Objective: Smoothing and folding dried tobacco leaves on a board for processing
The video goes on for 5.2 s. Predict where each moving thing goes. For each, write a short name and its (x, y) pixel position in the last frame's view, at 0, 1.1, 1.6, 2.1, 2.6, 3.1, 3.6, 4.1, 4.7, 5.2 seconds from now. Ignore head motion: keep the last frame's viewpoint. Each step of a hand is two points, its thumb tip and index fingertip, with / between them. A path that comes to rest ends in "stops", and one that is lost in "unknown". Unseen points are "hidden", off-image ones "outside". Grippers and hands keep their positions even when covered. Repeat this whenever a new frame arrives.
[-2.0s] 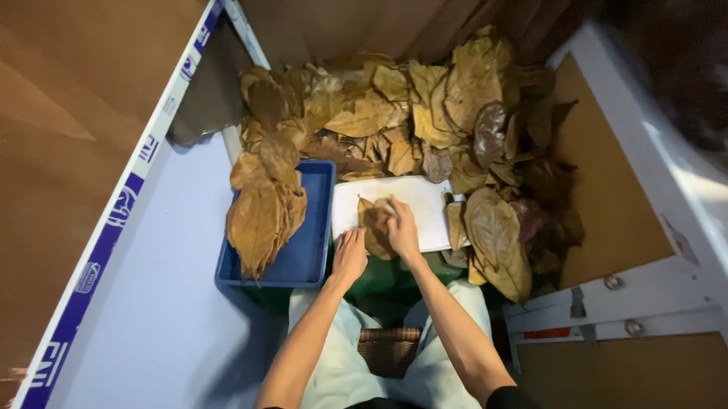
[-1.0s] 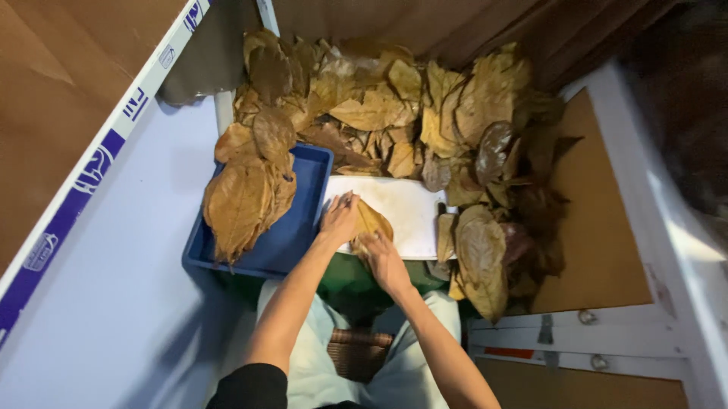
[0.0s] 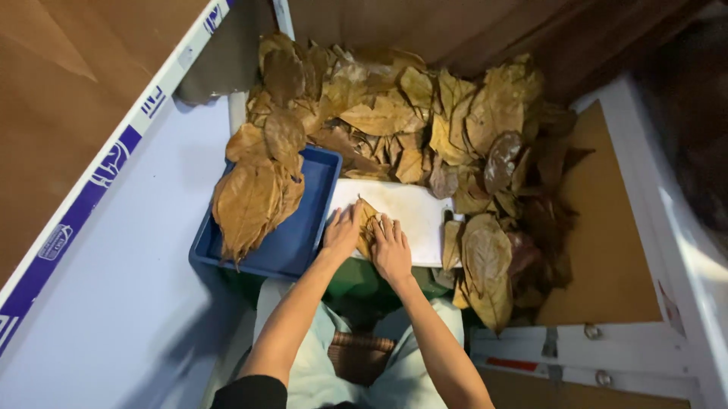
pointed golden tobacco leaf: (366, 227) (379, 229) (339, 204) (258, 196) (261, 190) (256, 191) (252, 200) stops
crumpled stained wiping cloth: (378, 232) (418, 222) (428, 225) stops
oval brown tobacco leaf: (416, 87) (416, 87) (416, 87) (416, 87) (416, 87) (416, 87) (426, 72) (476, 21) (393, 217) (386, 210)
left hand: (353, 225)/(359, 203) (361, 242)/(368, 243) (313, 198)/(311, 192) (215, 187)/(216, 181) (256, 209)/(262, 190) (261, 215)/(261, 197) (371, 140)/(380, 128) (388, 123)/(393, 110) (382, 219)/(373, 210) (373, 223)/(364, 189)
right hand: (375, 246)/(373, 221) (412, 224)/(413, 216) (344, 217)/(351, 198) (274, 194)/(281, 191) (264, 229)/(260, 211) (353, 207)/(342, 192) (420, 95)/(429, 88) (497, 27)/(496, 25) (407, 219)/(408, 209) (399, 210)/(400, 202)

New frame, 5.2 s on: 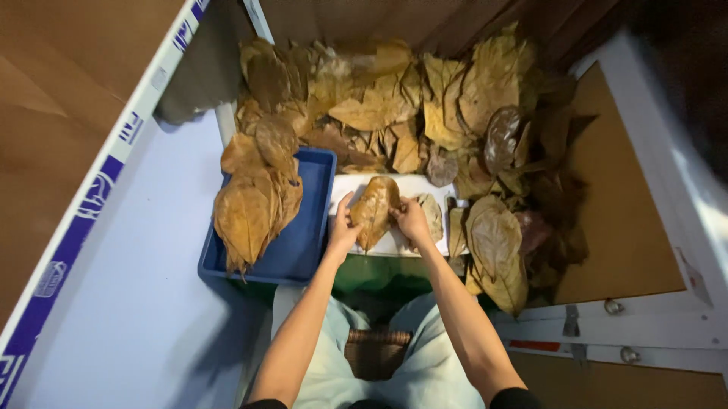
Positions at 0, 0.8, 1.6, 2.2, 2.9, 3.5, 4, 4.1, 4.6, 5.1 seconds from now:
crumpled stained wiping cloth: (429, 217) (429, 217) (399, 209) (364, 197) (376, 239) (372, 211) (373, 184) (378, 187) (379, 224) (374, 182)
oval brown tobacco leaf: (375, 211) (368, 206) (369, 212) (359, 220) (365, 208) (362, 207) (363, 210) (364, 211) (368, 205) (366, 213)
left hand: (363, 226)/(351, 193) (370, 243)/(376, 225) (370, 255)/(368, 243) (367, 258)/(367, 242) (363, 249)/(363, 222) (363, 250)/(364, 213) (367, 248)/(368, 226) (369, 247)/(369, 226) (369, 244)/(363, 214) (371, 248)/(362, 219)
right hand: (389, 209)/(390, 201) (381, 221)/(386, 221) (404, 222)/(396, 204) (364, 205)/(353, 194) (373, 263)/(364, 236) (377, 218)/(363, 204) (373, 185)/(368, 171) (379, 187)/(374, 170) (374, 241)/(365, 225) (372, 190)/(361, 175)

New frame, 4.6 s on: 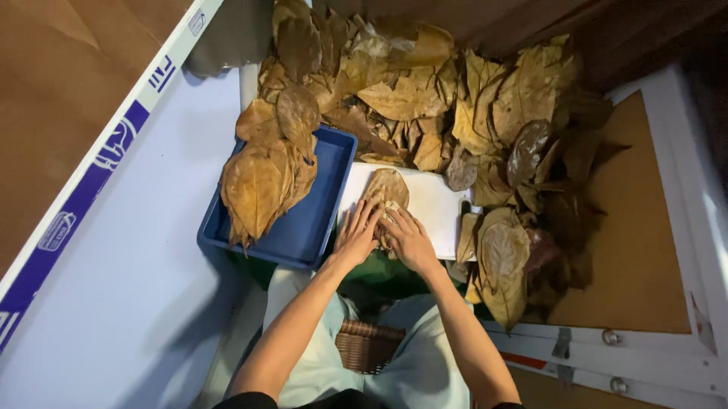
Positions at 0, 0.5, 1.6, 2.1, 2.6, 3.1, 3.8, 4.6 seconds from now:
crumpled stained wiping cloth: (390, 220) (391, 176) (391, 208) (378, 221) (378, 217) (373, 223) (377, 230) (379, 185)
oval brown tobacco leaf: (384, 200) (379, 207) (386, 203) (387, 208) (389, 207) (388, 211) (388, 207) (375, 217)
left hand: (380, 240)/(380, 209) (380, 244)/(376, 213) (376, 188)/(372, 182) (369, 193)/(367, 187) (377, 260)/(377, 251) (380, 261)/(372, 242) (378, 263)/(372, 245) (373, 260)/(371, 243)
right hand: (387, 239)/(380, 220) (391, 186)/(383, 169) (382, 233)/(381, 208) (382, 245)/(367, 225) (379, 243)/(368, 222) (377, 240)/(371, 219) (380, 243)/(372, 227) (382, 189)/(378, 173)

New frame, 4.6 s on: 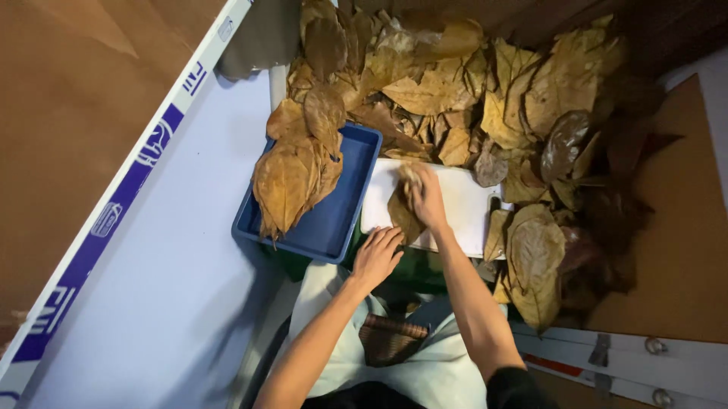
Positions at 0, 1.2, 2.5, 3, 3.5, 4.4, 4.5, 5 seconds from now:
crumpled stained wiping cloth: (411, 178) (404, 172) (436, 189) (409, 195) (409, 236) (413, 177) (409, 174) (421, 220)
left hand: (404, 252)/(402, 235) (392, 234)/(396, 228) (402, 230)/(400, 207) (392, 194)/(402, 174) (402, 202)/(405, 188) (416, 227)/(401, 187) (415, 227)/(399, 185) (408, 224)/(408, 190)
right hand: (413, 182)/(410, 166) (407, 175)/(401, 158) (443, 194)/(437, 172) (398, 210)/(396, 191) (402, 250)/(396, 236) (408, 182)/(397, 174) (403, 181)/(394, 168) (422, 230)/(410, 216)

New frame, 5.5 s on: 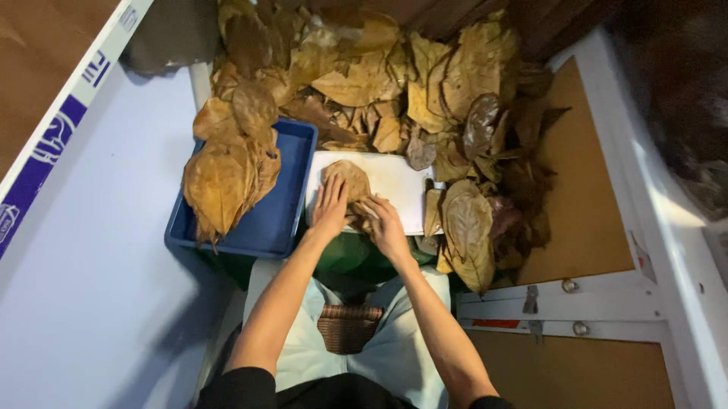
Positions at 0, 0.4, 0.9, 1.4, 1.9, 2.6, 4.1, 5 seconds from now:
crumpled stained wiping cloth: (364, 216) (354, 200) (366, 158) (352, 214) (335, 165) (362, 218) (366, 215) (386, 191)
right hand: (369, 215)/(363, 199) (356, 198)/(344, 184) (371, 163)/(370, 150) (351, 223)/(340, 206) (339, 168)/(329, 158) (364, 229)/(358, 209) (371, 218)/(360, 202) (394, 188)/(386, 175)

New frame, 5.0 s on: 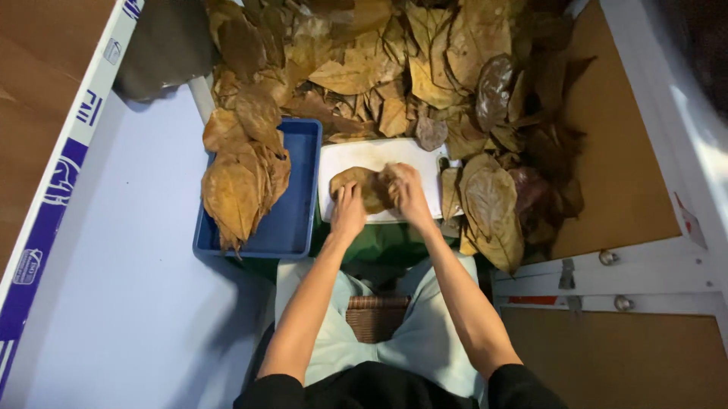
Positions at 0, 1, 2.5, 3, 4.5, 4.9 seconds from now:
crumpled stained wiping cloth: (392, 182) (422, 194) (368, 202) (358, 177) (337, 171) (341, 152)
oval brown tobacco leaf: (362, 189) (369, 193) (361, 185) (350, 182) (345, 193) (348, 194)
left hand: (364, 213)/(360, 184) (347, 210)/(348, 193) (365, 228)/(360, 215) (363, 235)/(356, 209) (357, 240)/(361, 222) (359, 237)/(361, 222)
right hand: (400, 177)/(391, 165) (421, 189)/(415, 189) (366, 219)/(359, 197) (362, 184)/(348, 171) (343, 177)/(331, 172) (352, 157)/(337, 145)

